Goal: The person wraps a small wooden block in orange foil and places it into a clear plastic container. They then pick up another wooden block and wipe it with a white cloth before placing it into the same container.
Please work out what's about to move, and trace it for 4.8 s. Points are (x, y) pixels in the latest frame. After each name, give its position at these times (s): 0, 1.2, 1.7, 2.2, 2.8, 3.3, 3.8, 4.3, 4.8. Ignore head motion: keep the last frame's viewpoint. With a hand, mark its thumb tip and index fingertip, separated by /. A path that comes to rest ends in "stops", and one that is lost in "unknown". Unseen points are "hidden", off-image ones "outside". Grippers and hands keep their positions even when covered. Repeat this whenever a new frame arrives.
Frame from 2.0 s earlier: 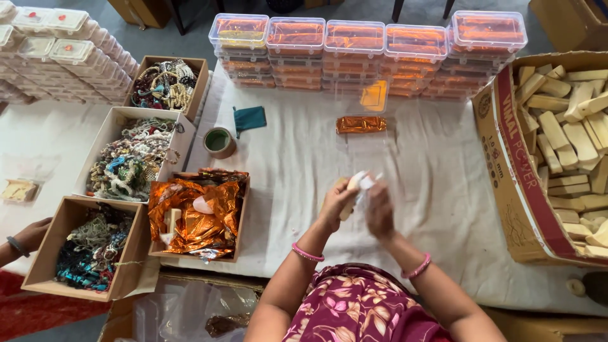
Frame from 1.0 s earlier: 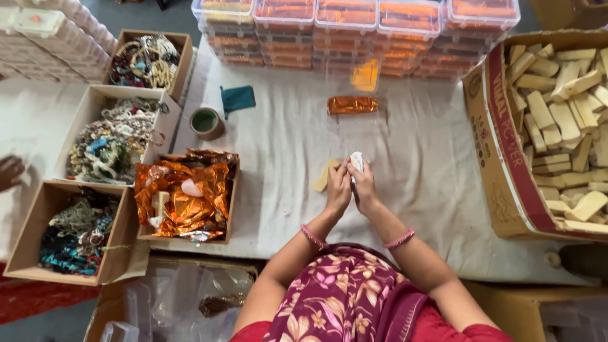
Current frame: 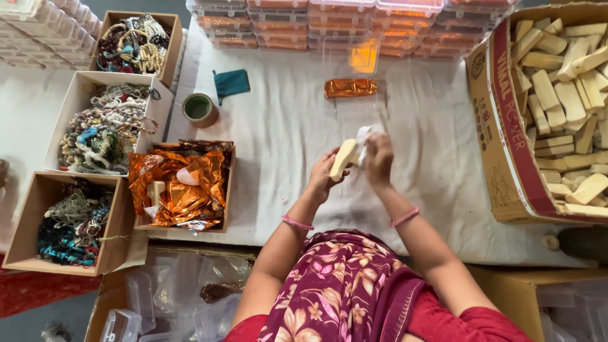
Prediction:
white cloth: (366, 141) (334, 166) (342, 157) (347, 160) (359, 168) (357, 154) (374, 146) (362, 163) (364, 164)
pale wooden block: (343, 159) (335, 176) (342, 169) (349, 167) (350, 165) (352, 165) (349, 163) (348, 166) (346, 169)
pale wooden block: (354, 159) (354, 159) (354, 159) (353, 172) (353, 171) (354, 171) (352, 170) (350, 172) (349, 175)
left hand: (334, 156)/(341, 148) (329, 160)/(344, 158) (338, 160)/(349, 156) (343, 179)/(333, 148) (339, 183)/(329, 154) (342, 182)/(331, 151) (350, 181)/(333, 152) (330, 182)/(327, 154) (341, 187)/(330, 153)
right hand: (368, 140)/(367, 139) (335, 173)/(332, 159) (332, 177)/(329, 160) (346, 171)/(345, 168) (336, 179)/(344, 163) (341, 172)/(348, 156) (361, 145)/(359, 145) (344, 164)/(346, 155) (347, 183)/(352, 164)

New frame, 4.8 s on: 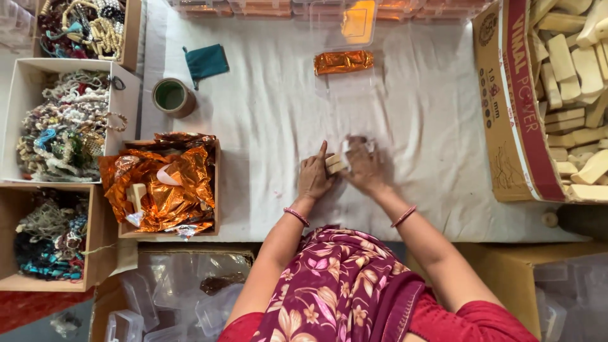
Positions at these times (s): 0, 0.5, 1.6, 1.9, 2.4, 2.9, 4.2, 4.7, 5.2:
white cloth: (359, 149) (356, 151) (368, 149) (368, 146) (361, 137) (344, 152) (335, 156) (343, 135) (341, 128)
left hand: (334, 176)/(322, 141) (332, 173)/(324, 141) (335, 172)/(329, 150) (338, 168)/(328, 149) (337, 170)/(328, 145) (330, 172)/(320, 139) (329, 146)/(342, 147) (331, 149)/(340, 154) (329, 149)/(339, 155)
right hand: (341, 171)/(347, 149) (327, 175)/(334, 150) (332, 160)/(344, 135) (339, 159)/(341, 138) (341, 155)/(350, 131) (326, 179)/(329, 151) (330, 170)/(331, 152) (329, 155)/(334, 132) (331, 149)/(335, 126)

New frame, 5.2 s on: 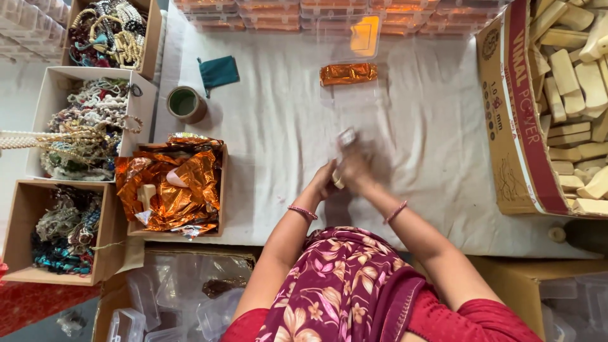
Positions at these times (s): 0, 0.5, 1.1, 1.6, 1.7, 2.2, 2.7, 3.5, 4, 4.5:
white cloth: (347, 139) (329, 157) (359, 144) (352, 140) (327, 155) (338, 158) (349, 143) (349, 149) (345, 143) (365, 142)
left hand: (336, 160)/(346, 166) (344, 178)/(344, 160) (343, 170)/(332, 156) (328, 181)/(314, 152) (324, 177)/(308, 151) (332, 185)/(315, 154) (333, 179)/(317, 153) (331, 182)/(319, 154) (335, 182)/(321, 153) (334, 181)/(332, 157)
right hand: (337, 159)/(341, 137) (321, 184)/(320, 155) (351, 146)/(349, 138) (337, 155)/(351, 134) (327, 170)/(329, 149) (325, 186)/(325, 160) (337, 169)/(338, 143) (340, 178)/(340, 151) (330, 170)/(333, 148) (359, 153)/(365, 137)

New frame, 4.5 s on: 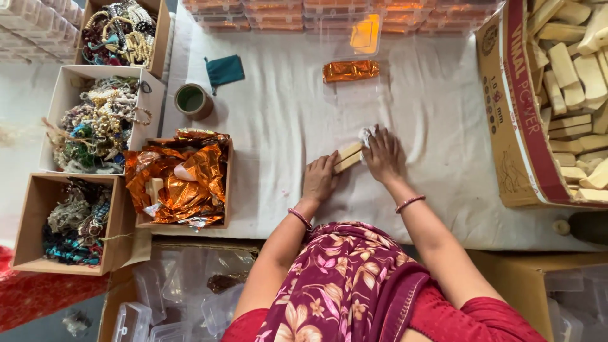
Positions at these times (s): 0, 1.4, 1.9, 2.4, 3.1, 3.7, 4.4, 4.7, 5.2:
white cloth: (368, 136) (360, 127) (340, 173) (351, 152) (348, 164) (367, 158) (360, 179) (365, 154) (341, 179)
pale wooden block: (348, 152) (334, 146) (337, 151) (345, 148) (346, 169) (355, 174) (366, 163) (351, 172) (352, 163)
pale wooden block: (350, 161) (351, 180) (351, 180) (351, 180) (351, 180) hidden hidden hidden hidden
left hand: (337, 174)/(335, 150) (327, 145)/(333, 142) (333, 135)/(335, 135) (339, 133)/(335, 127) (350, 148)/(360, 151) (360, 159)/(365, 162) (361, 152)/(373, 157) (355, 160)/(358, 148) (345, 158)/(355, 157)
right hand: (362, 147)/(367, 131) (359, 140)/(363, 130) (344, 165)/(348, 166) (353, 160)/(356, 143) (345, 160)/(347, 150) (373, 153)/(371, 144) (353, 193)/(351, 175) (365, 160)/(367, 148) (338, 190)/(337, 177)

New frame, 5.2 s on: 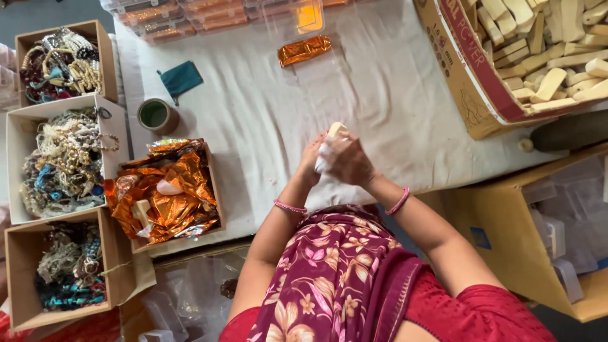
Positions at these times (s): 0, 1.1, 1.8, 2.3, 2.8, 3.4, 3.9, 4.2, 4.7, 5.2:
white cloth: (325, 155) (372, 121) (322, 139) (319, 131) (331, 116) (366, 115) (344, 131) (344, 125) (347, 113) (349, 125)
pale wooden block: (332, 139) (351, 126) (351, 126) (351, 126) (351, 126) (351, 126) (330, 132) (328, 139) (328, 134) (335, 130)
pale wooden block: hidden (344, 136) (326, 153) (323, 147) (324, 141) (324, 133) (306, 117) (316, 126) (323, 124) (330, 119)
left hand: (324, 135)/(333, 132) (342, 144)/(329, 127) (330, 135)/(330, 123) (327, 131)/(335, 129) (327, 126)/(336, 123) (320, 125)/(328, 129) (313, 125)/(302, 116) (319, 132)/(312, 125) (324, 144)/(310, 113) (313, 148)/(298, 118)
right hand: (325, 166)/(321, 153) (369, 116)/(366, 103) (322, 146)/(316, 137) (321, 142)/(319, 126) (326, 132)/(322, 119) (359, 107)/(361, 100) (342, 137)/(340, 126) (342, 138)/(335, 135) (338, 129)/(333, 117) (324, 149)/(312, 138)

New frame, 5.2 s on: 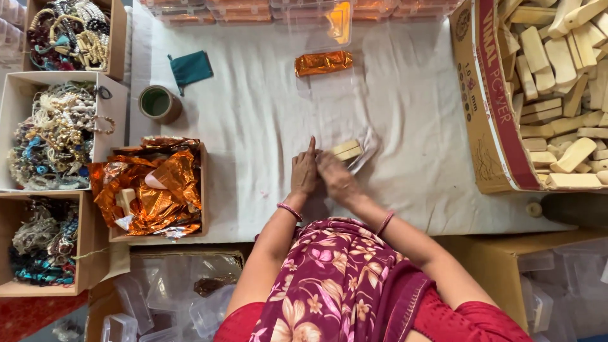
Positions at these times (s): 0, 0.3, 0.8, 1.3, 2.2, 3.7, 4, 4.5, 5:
white cloth: (361, 154) (357, 146) (373, 154) (342, 149) (378, 143) (336, 155) (332, 157) (339, 156) (329, 160)
pale wooden block: (345, 156) (337, 158) (342, 157) (336, 160) (340, 154) hidden (342, 155) (335, 166) (344, 158)
pale wooden block: (342, 148) (334, 152) (340, 150) (335, 153) (338, 147) hidden (339, 150) (332, 163) (340, 153)
left hand: (320, 168)/(310, 137) (326, 169)/(310, 138) (330, 168)/(320, 143) (330, 168)/(323, 147) (332, 164)/(321, 145) (332, 146)/(345, 149) (329, 148)/(342, 152) (330, 155)/(339, 158) (326, 152)/(337, 157)
right hand: (331, 173)/(320, 159) (342, 157)/(337, 142) (358, 171)/(366, 143) (340, 163)/(334, 151) (364, 158)/(363, 144) (333, 169)/(331, 152) (326, 177)/(328, 149) (332, 165)/(339, 139) (335, 165)/(329, 150)

